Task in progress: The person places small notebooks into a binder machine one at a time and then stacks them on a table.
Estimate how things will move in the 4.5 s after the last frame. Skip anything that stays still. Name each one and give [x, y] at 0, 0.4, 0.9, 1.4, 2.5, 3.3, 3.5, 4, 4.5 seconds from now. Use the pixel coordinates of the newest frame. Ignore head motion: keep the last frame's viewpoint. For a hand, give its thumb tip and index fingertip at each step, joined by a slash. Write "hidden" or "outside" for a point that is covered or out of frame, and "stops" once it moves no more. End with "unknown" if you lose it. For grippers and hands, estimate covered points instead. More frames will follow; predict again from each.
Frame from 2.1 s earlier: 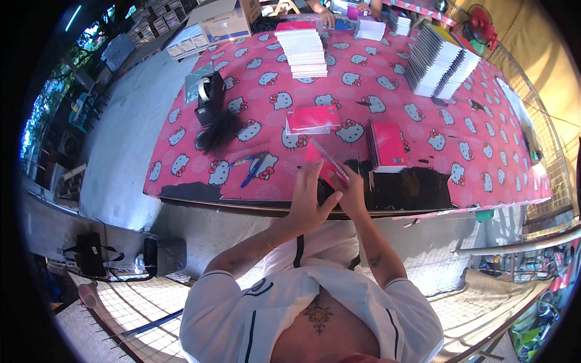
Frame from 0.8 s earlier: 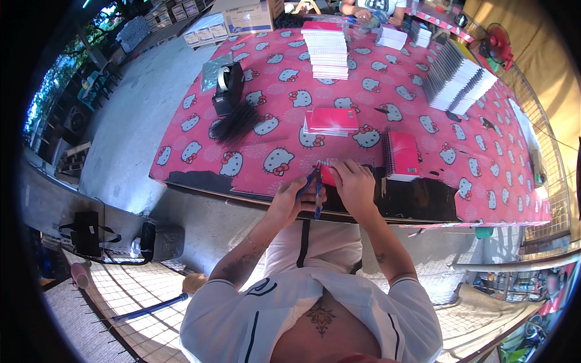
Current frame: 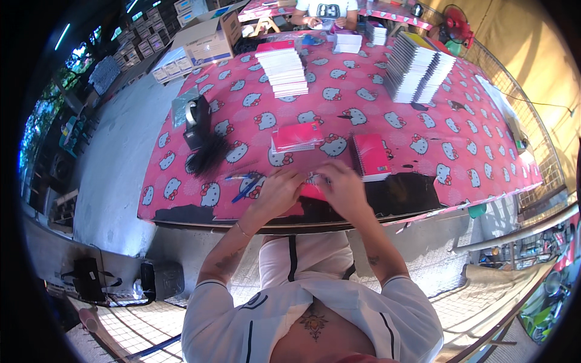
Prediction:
pink spiral notebook: [313, 190] [378, 138] [373, 153] stops
pink spiral notebook: [298, 135] [298, 135] [296, 136] [316, 166] [314, 182] [308, 191] [308, 190] [312, 188] [318, 192]
black spiral coil: hidden hidden hidden hidden [272, 174] [287, 179] [292, 178] [300, 177] [315, 187]
left hand: [299, 187]/[303, 177] [366, 138]/[367, 121] [330, 142]/[329, 130] [303, 170]/[310, 159] [278, 178]/[280, 172] [293, 191]/[288, 168] [298, 208]/[282, 180] [314, 221]/[300, 186] [307, 196]/[305, 181]
right hand: [321, 180]/[324, 168] [385, 148]/[394, 132] [384, 158]/[390, 148] [333, 174]/[341, 151] [321, 187]/[316, 175] [317, 194]/[313, 183] [315, 192]/[310, 181] [316, 194]/[311, 180] [317, 199]/[312, 188]

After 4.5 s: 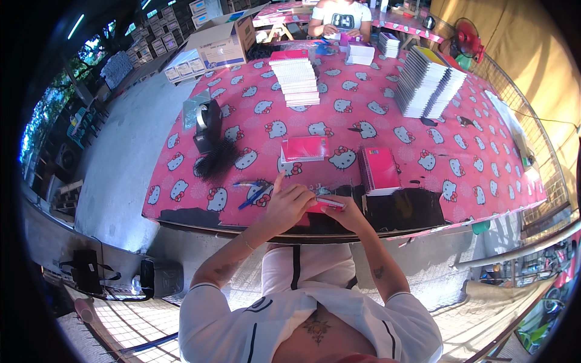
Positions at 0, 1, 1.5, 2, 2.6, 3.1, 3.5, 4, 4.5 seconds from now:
pink spiral notebook: [325, 204] [328, 207] [317, 201] [309, 199] [308, 203] [327, 205] [343, 217] [384, 160] [382, 168]
blue-handled pliers: [254, 191] [254, 191] [254, 191] [256, 191] [291, 208] [251, 193] stops
black spiral coil: [322, 199] [326, 204] [323, 192] [308, 189] [308, 190] [328, 197] hidden hidden hidden
left hand: [314, 207]/[313, 192] [336, 228]/[329, 193] [311, 212]/[312, 198] [260, 195]/[258, 180] [292, 210]/[294, 208] [313, 204]/[315, 193] [337, 239]/[343, 216] [373, 162]/[372, 147] [371, 165]/[370, 153]
right hand: [323, 210]/[318, 199] [324, 212]/[318, 201] [317, 217]/[318, 186] [313, 194]/[312, 186] [312, 195]/[311, 189] [344, 179]/[343, 169] [355, 208]/[355, 201] [400, 177]/[398, 169] [399, 181]/[400, 173]

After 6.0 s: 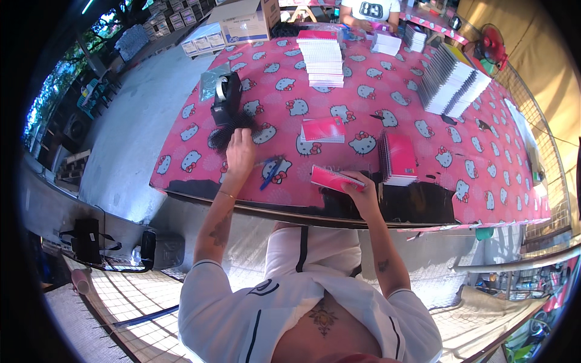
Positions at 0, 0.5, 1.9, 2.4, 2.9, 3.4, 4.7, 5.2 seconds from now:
black spiral coil: hidden [293, 166] [315, 168] [319, 171] [327, 170] [335, 177] [332, 173] [328, 174]
left hand: [252, 139]/[251, 133] [300, 171]/[298, 157] [324, 181]/[320, 151] [315, 169]/[313, 166] [332, 188]/[319, 151] [326, 183]/[333, 171] [335, 208]/[329, 174] [339, 212]/[336, 177]

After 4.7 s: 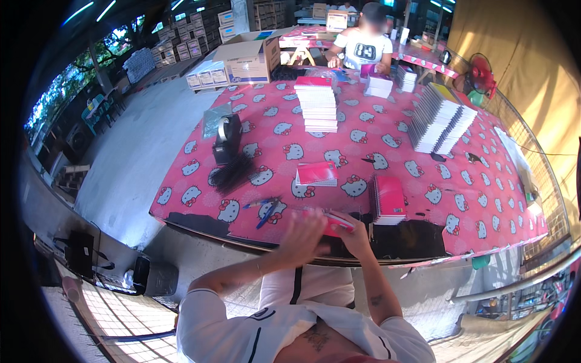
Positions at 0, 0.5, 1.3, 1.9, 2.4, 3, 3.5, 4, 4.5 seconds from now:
pink spiral notebook: [330, 223] [323, 222] [329, 219] [321, 218] [322, 220] [393, 189] [394, 195] stops
blue-handled pliers: [265, 209] [265, 209] [265, 209] [271, 206] [304, 231] [269, 206] [260, 205] stops
black spiral coil: [325, 215] [322, 216] [332, 208] [320, 210] [318, 211] [379, 191] [381, 195] [381, 200] [379, 196]
left hand: [328, 247]/[322, 216] [332, 250]/[329, 218] [330, 238]/[326, 215] [272, 216]/[267, 201] [298, 225]/[308, 226] [276, 208]/[273, 194] [337, 177]/[335, 164] [403, 174]/[387, 178] [331, 190]/[328, 167]
right hand: [333, 227]/[332, 214] [330, 230]/[328, 220] [321, 234]/[335, 205] [324, 216]/[323, 209] [324, 218]/[324, 211] [402, 181]/[405, 180] [405, 186]/[409, 183] [391, 223]/[389, 223] [354, 248]/[350, 232]

